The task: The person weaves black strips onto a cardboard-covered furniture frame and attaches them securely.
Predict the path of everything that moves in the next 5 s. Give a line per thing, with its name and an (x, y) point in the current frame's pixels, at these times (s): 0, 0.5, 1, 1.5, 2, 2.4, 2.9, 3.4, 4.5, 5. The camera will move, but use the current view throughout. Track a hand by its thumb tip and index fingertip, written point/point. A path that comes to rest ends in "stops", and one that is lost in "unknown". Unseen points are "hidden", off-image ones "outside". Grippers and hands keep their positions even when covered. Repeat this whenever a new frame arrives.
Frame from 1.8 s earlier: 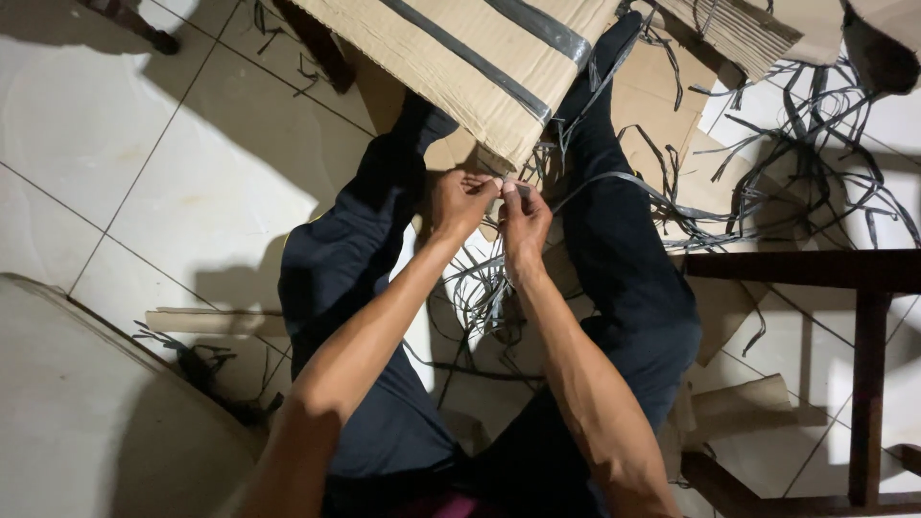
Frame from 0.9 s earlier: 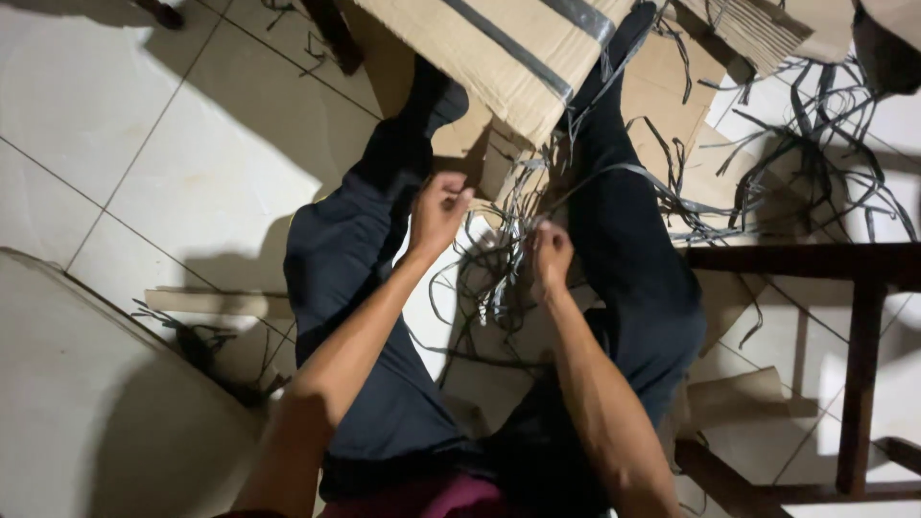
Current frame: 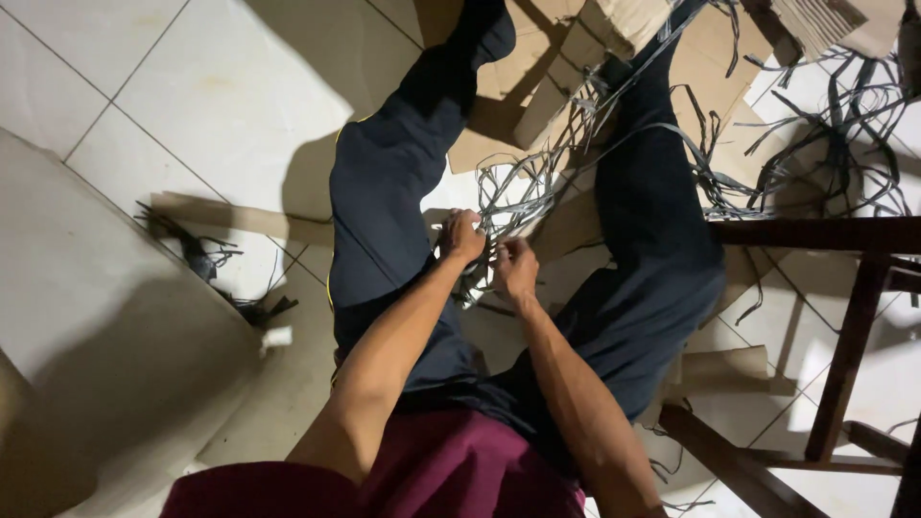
short black plastic strip: hidden hidden (476, 215) (478, 220) (490, 217) (545, 117) (532, 133) (509, 150) (499, 151) (519, 144)
left hand: (481, 230)/(477, 220) (500, 229)/(496, 231) (475, 192)/(480, 192) (478, 196)/(482, 189) (446, 210)/(436, 208) (477, 127)/(474, 130) (490, 124)/(490, 121) (488, 148)/(490, 151) (512, 170)/(507, 173) (514, 133)/(511, 130)
right hand: (499, 245)/(499, 242) (477, 263)/(474, 243) (474, 267)/(478, 261) (474, 244)/(476, 233) (534, 221)/(526, 222) (628, 99)/(623, 97) (561, 134)/(560, 120) (531, 156)/(530, 150) (519, 161)/(515, 142) (522, 159)/(525, 152)

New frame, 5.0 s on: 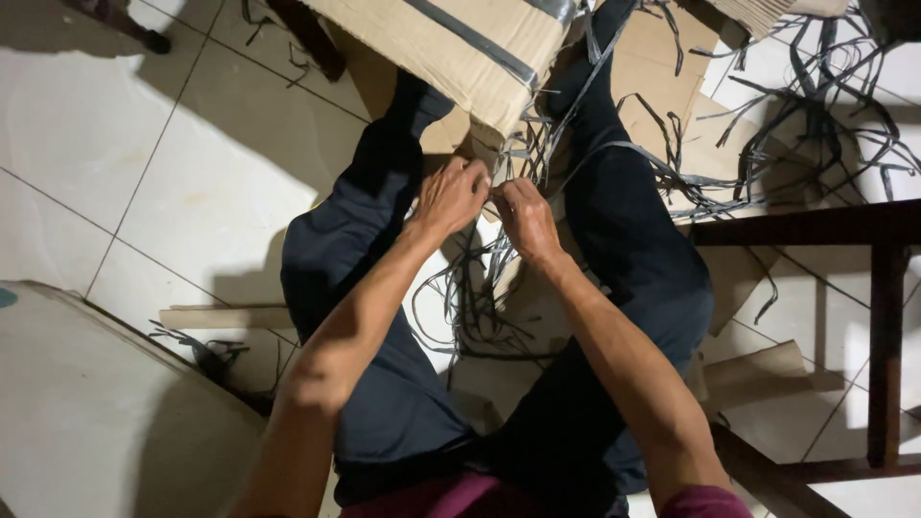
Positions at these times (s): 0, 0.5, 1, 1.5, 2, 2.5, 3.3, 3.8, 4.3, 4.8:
short black plastic strip: (492, 187) (504, 186) (510, 167) (505, 171) (509, 168) (508, 181) (509, 173) (513, 167) (485, 158) (485, 158)
left hand: (484, 178)/(481, 174) (492, 181)/(493, 182) (447, 166)/(447, 165) (446, 171)/(451, 161) (482, 174)/(480, 178) (498, 179)/(503, 185) (499, 180)/(497, 178) (498, 182)/(493, 176) (465, 206)/(457, 203) (483, 293)/(477, 283)
right hand: (498, 201)/(499, 194) (505, 198)/(506, 191) (549, 162)/(550, 170) (511, 188)/(528, 162) (513, 172)/(513, 179) (510, 191)/(504, 198) (511, 178)/(507, 183) (509, 176)/(504, 191) (550, 199)/(546, 209) (492, 289)/(504, 281)

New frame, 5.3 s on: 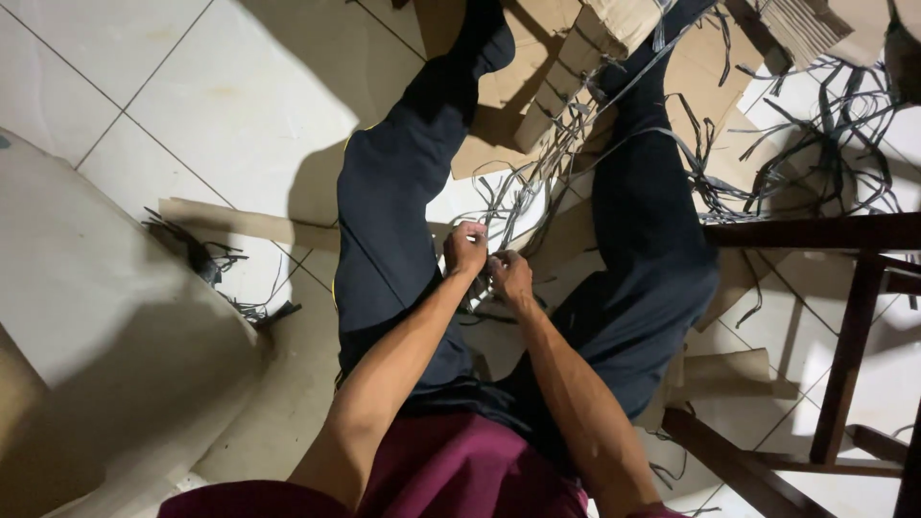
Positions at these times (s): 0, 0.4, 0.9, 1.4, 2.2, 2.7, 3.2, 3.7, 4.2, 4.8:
short black plastic strip: hidden hidden (484, 236) (501, 238) (524, 226) (501, 223) hidden hidden hidden hidden
left hand: (481, 230)/(481, 228) (492, 253)/(494, 249) (483, 219)/(485, 217) (491, 231)/(496, 226) (513, 233)/(507, 228) (471, 185)/(486, 192) (412, 218)/(390, 210) (414, 178)/(400, 182) (498, 135)/(499, 130) (495, 147)/(492, 141)
right hand: (493, 257)/(496, 255) (519, 241)/(512, 240) (522, 244)/(516, 249) (523, 228)/(508, 237) (555, 221)/(544, 227) (541, 222)/(532, 223) (646, 276)/(658, 286) (615, 171)/(624, 182) (567, 152)/(578, 145) (551, 166)/(541, 156)

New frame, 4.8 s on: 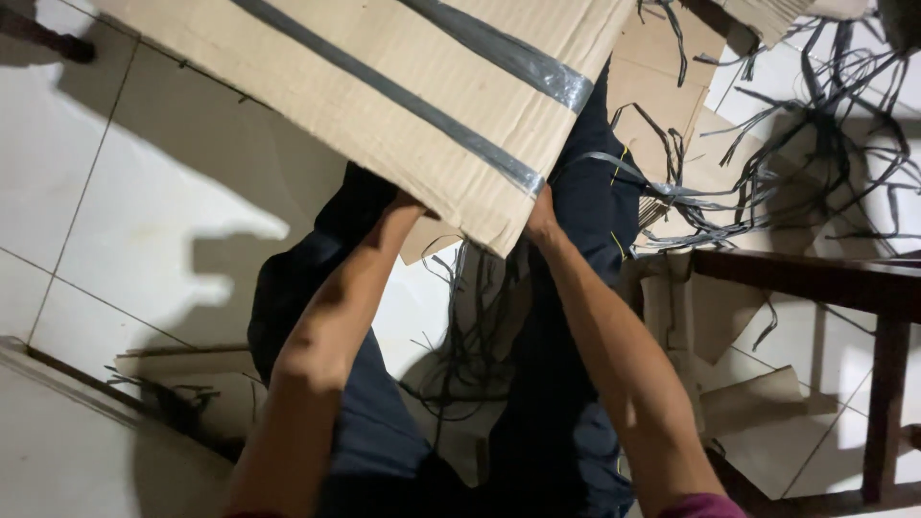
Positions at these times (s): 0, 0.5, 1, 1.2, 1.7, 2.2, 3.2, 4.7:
left hand: (453, 169)/(448, 162) (446, 189)/(444, 191) (445, 200)/(445, 202) (449, 210)/(451, 208) (454, 225)/(455, 225) (457, 225)/(458, 225) (456, 214)/(456, 211) (466, 198)/(463, 193)
right hand: (519, 172)/(505, 161) (493, 207)/(488, 211) (476, 220)/(479, 212) (469, 216)/(473, 213) (478, 206)/(476, 198) (466, 216)/(459, 205) (472, 211)/(468, 203) (482, 206)/(481, 197)

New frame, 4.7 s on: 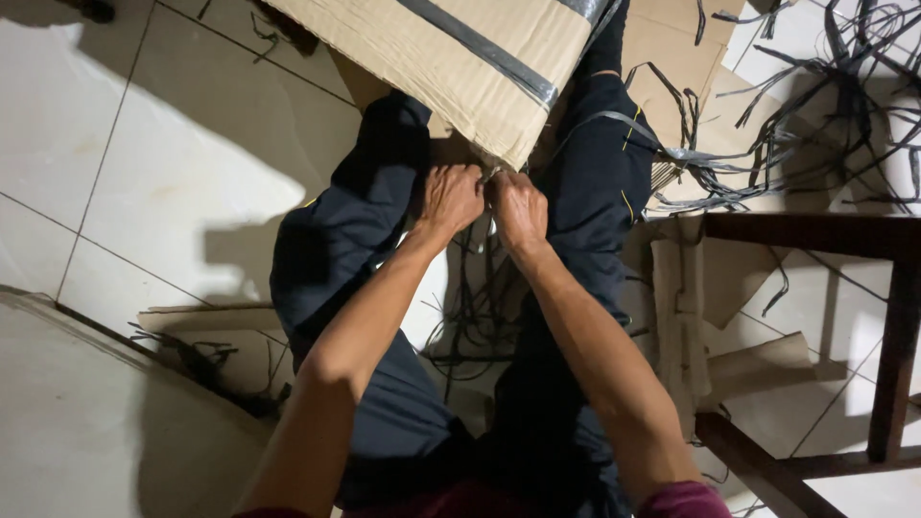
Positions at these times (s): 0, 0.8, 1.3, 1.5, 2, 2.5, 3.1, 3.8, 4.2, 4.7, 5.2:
short black plastic strip: (486, 176) (482, 182) (482, 182) (480, 181) (480, 188) (477, 196) (488, 198) stops
left hand: (479, 183)/(477, 179) (463, 183)/(469, 181) (445, 177)/(450, 175) (442, 177)/(444, 173) (441, 176)/(433, 170) (441, 175)/(435, 166) (466, 184)/(463, 194) (480, 178)/(470, 168) (484, 177)/(480, 178) (479, 182)/(480, 184) (484, 190)/(472, 187)
right hand: (496, 191)/(495, 182) (499, 180)/(493, 191) (506, 183)/(497, 187) (508, 182)/(500, 187) (530, 175)/(521, 177) (494, 199)/(503, 193) (494, 180)/(500, 177) (496, 179)/(493, 176) (486, 192)/(479, 202) (499, 182)/(491, 189) (498, 180)/(489, 183)

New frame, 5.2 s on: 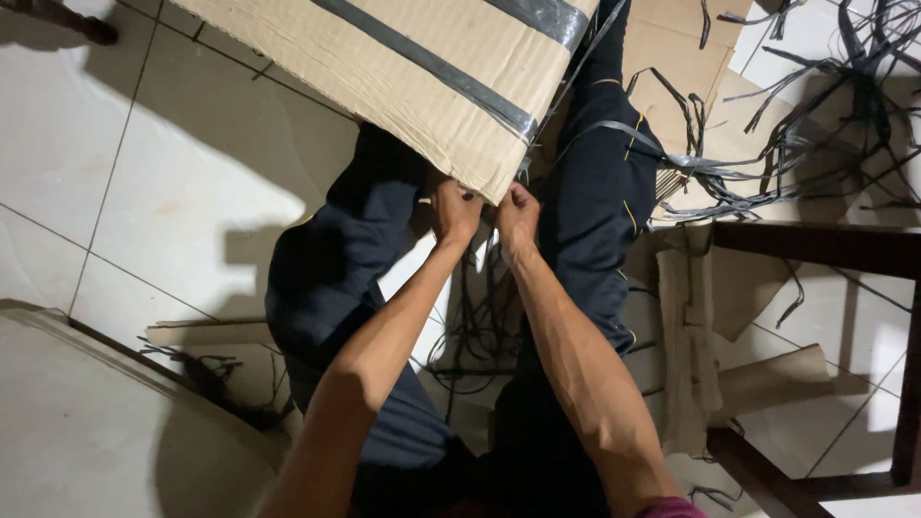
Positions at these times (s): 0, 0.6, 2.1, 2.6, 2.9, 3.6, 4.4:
tangled bundle of black plastic strips: (472, 324) (472, 324) (472, 324) (462, 321) (522, 321) (525, 322) (519, 310)
short black plastic strip: (489, 206) (489, 209) (495, 147) stops
left hand: (487, 192)/(475, 190) (477, 191)/(469, 194) (476, 239)/(474, 239) (462, 246)/(451, 234) (516, 305)/(519, 296) (506, 304)/(517, 279) (510, 273)/(500, 254)
right hand: (501, 182)/(492, 186) (517, 179)/(505, 187) (496, 263)/(494, 262) (485, 287)/(476, 249) (532, 293)/(545, 272) (512, 292)/(521, 295) (547, 269)/(546, 264)

